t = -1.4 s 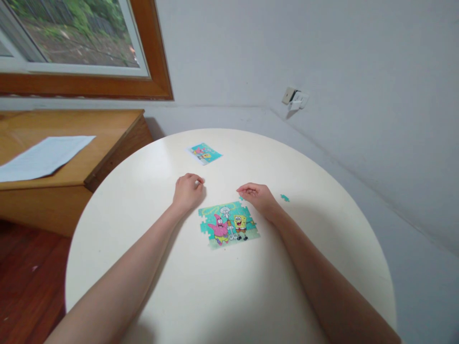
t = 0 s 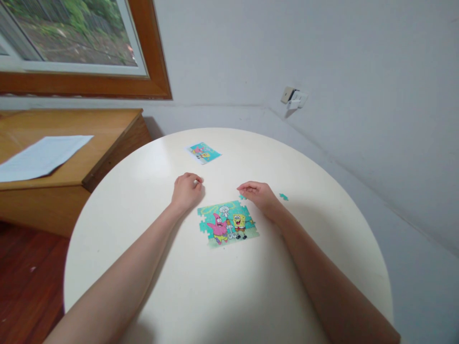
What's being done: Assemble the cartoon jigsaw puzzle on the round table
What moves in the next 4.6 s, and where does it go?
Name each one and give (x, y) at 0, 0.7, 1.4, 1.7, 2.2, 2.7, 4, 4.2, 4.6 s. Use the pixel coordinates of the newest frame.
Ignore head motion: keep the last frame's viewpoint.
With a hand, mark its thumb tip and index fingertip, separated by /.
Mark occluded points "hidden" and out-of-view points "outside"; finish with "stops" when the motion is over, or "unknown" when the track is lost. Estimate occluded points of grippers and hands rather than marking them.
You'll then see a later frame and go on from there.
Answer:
turquoise jigsaw piece: hidden hidden (287, 231) (287, 231) (287, 231) (287, 231) (263, 207) (249, 201) (258, 209)
right hand: (239, 192)/(237, 191) (243, 198)/(242, 198) (246, 190)/(246, 190) (267, 178)/(267, 177) (280, 209)/(273, 204) (287, 210)/(280, 209) (265, 207)/(261, 207) (252, 199)/(246, 201) (259, 208)/(257, 208)

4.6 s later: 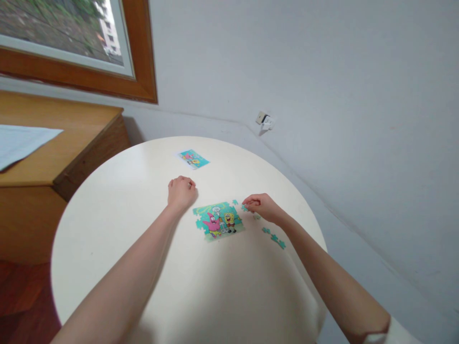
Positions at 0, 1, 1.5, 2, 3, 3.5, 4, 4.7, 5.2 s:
right hand: (244, 207)/(242, 208) (239, 208)/(236, 209) (240, 209)/(238, 209) (237, 210)/(236, 209) (236, 210)/(235, 210) (238, 210)/(236, 210) (256, 214)/(257, 217) (267, 234)/(267, 232) (264, 227)/(264, 227)

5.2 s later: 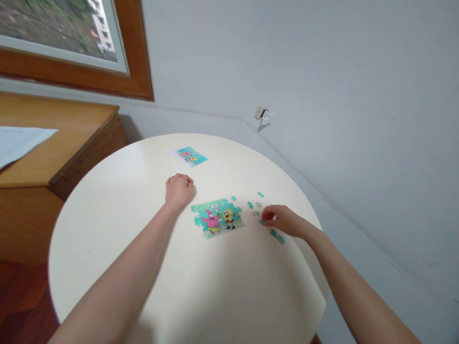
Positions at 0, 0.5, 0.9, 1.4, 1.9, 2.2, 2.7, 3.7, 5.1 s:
turquoise jigsaw piece: (274, 233) (274, 233) (274, 233) (274, 233) (274, 233) (272, 233) (267, 227) (258, 217) hidden
right hand: (264, 223)/(263, 223) (258, 225)/(260, 226) (264, 214)/(268, 220) (295, 202)/(293, 205) (270, 229)/(272, 213) (258, 231)/(261, 209) (247, 207)/(247, 195) (272, 194)/(266, 193) (247, 205)/(247, 205)

